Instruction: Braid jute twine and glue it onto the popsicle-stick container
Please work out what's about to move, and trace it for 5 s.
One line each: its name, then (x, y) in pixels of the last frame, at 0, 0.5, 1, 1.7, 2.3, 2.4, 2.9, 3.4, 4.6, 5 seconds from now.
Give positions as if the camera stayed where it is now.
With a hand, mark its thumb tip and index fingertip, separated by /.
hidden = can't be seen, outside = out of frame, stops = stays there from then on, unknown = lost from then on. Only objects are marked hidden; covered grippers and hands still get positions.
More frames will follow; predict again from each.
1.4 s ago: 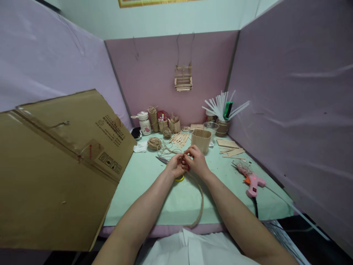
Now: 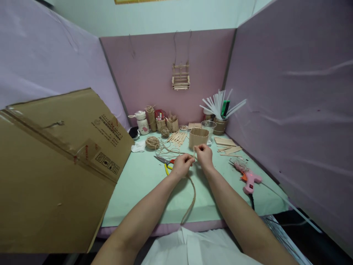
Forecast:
left hand: (192, 159)/(192, 162) (189, 153)/(189, 155) (187, 153)/(187, 154) (189, 155)/(190, 155) (181, 151)/(183, 151) (182, 151)/(184, 151) (190, 157)/(192, 159) (191, 156)/(194, 158) (183, 152)/(185, 153) (185, 153)/(187, 154)
right hand: (195, 146)/(196, 151) (189, 150)/(188, 148) (186, 149)/(187, 151) (190, 147)/(192, 152) (186, 155)/(183, 147) (186, 151)/(183, 148) (192, 143)/(195, 148) (194, 144)/(196, 149) (186, 149)/(185, 152) (186, 148)/(187, 151)

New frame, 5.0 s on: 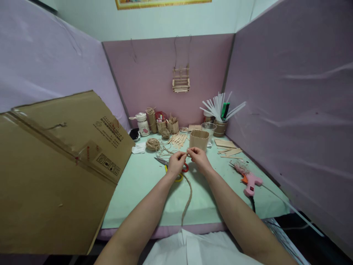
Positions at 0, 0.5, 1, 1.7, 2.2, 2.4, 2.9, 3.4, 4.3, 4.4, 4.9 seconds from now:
braided jute twine: (191, 188) (190, 188) (191, 189) (191, 189) (192, 190) (197, 192) (192, 189) (193, 189) (194, 191) stops
left hand: (186, 154)/(188, 156) (186, 153)/(187, 157) (185, 153)/(184, 154) (184, 153)/(183, 153) (184, 153)/(183, 155) (183, 154)/(181, 156) (186, 154)/(186, 154) (185, 155)/(186, 154) (195, 162)/(193, 165) (194, 159)/(192, 163) (190, 153)/(189, 155)
right hand: (187, 149)/(188, 152) (186, 150)/(187, 153) (186, 150)/(186, 153) (186, 151)/(186, 153) (186, 152)/(186, 154) (185, 154)/(184, 155) (187, 153)/(188, 153) (187, 152)/(186, 153) (197, 148)/(198, 151) (196, 146)/(197, 150) (190, 151)/(188, 148)

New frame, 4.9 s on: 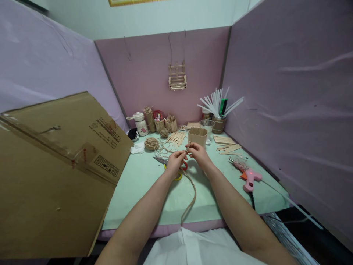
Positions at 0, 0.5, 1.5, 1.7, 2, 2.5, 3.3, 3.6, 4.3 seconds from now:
left hand: (188, 152)/(188, 154) (188, 152)/(187, 155) (185, 150)/(187, 150) (185, 151)/(187, 151) (187, 154)/(190, 155) (192, 157)/(194, 158) (181, 150)/(184, 150) (182, 152)/(185, 151) (185, 154)/(188, 153)
right hand: (188, 149)/(186, 147) (188, 147)/(190, 152) (189, 146)/(188, 147) (192, 141)/(189, 147) (187, 146)/(187, 150) (197, 140)/(198, 146) (185, 151)/(182, 149) (185, 149)/(183, 151) (186, 147)/(187, 149)

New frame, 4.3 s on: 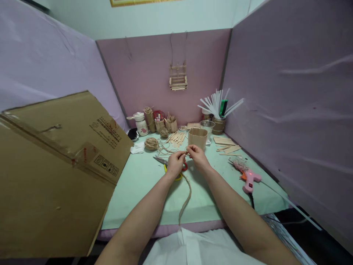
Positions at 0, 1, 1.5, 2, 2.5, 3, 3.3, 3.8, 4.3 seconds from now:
braided jute twine: (190, 190) (191, 191) (193, 191) (192, 190) (193, 192) (197, 193) (194, 191) stops
left hand: (185, 155)/(188, 154) (186, 152)/(185, 152) (185, 151)/(183, 153) (184, 151)/(183, 150) (182, 150)/(181, 153) (184, 151)/(182, 153) (187, 153)/(186, 155) (194, 159)/(193, 163) (185, 150)/(185, 150)
right hand: (186, 147)/(187, 150) (185, 148)/(186, 150) (185, 150)/(187, 149) (185, 150)/(185, 151) (184, 151)/(183, 152) (182, 151)/(184, 151) (184, 150)/(186, 151) (193, 145)/(194, 148) (189, 144)/(188, 148)

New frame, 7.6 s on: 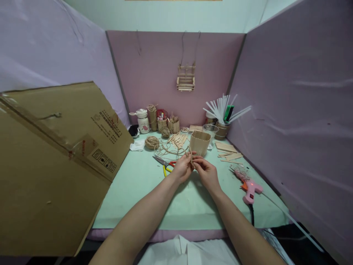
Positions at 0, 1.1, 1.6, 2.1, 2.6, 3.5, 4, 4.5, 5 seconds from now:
left hand: (193, 153)/(195, 153) (188, 149)/(191, 151) (187, 148)/(190, 152) (198, 156)/(196, 159) (198, 156)/(194, 159) (199, 158)/(197, 157) (199, 158)/(197, 158) (198, 156)/(198, 156) (192, 151)/(195, 153)
right hand: (194, 163)/(192, 162) (191, 167)/(190, 170) (191, 166)/(191, 165) (196, 163)/(196, 162) (198, 162)/(201, 155) (202, 160)/(203, 160) (200, 160)/(199, 163) (201, 160)/(198, 163) (198, 161)/(197, 165)

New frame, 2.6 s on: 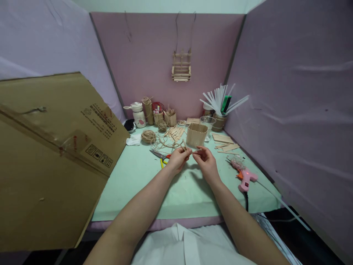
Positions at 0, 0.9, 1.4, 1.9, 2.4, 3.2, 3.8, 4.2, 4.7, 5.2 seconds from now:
left hand: (194, 148)/(191, 152) (195, 149)/(194, 149) (196, 149)/(194, 150) (194, 148)/(194, 148) (188, 144)/(191, 145) (177, 141)/(178, 138) (177, 139)/(179, 139) (188, 146)/(189, 148) (185, 146)/(185, 147) (182, 146)/(183, 145)
right hand: (194, 154)/(197, 147) (198, 151)/(199, 152) (196, 152)/(195, 155) (197, 152)/(195, 155) (195, 153)/(193, 157) (192, 157)/(192, 162) (192, 156)/(191, 161) (192, 155)/(190, 158) (192, 160)/(195, 166) (193, 159)/(192, 164)

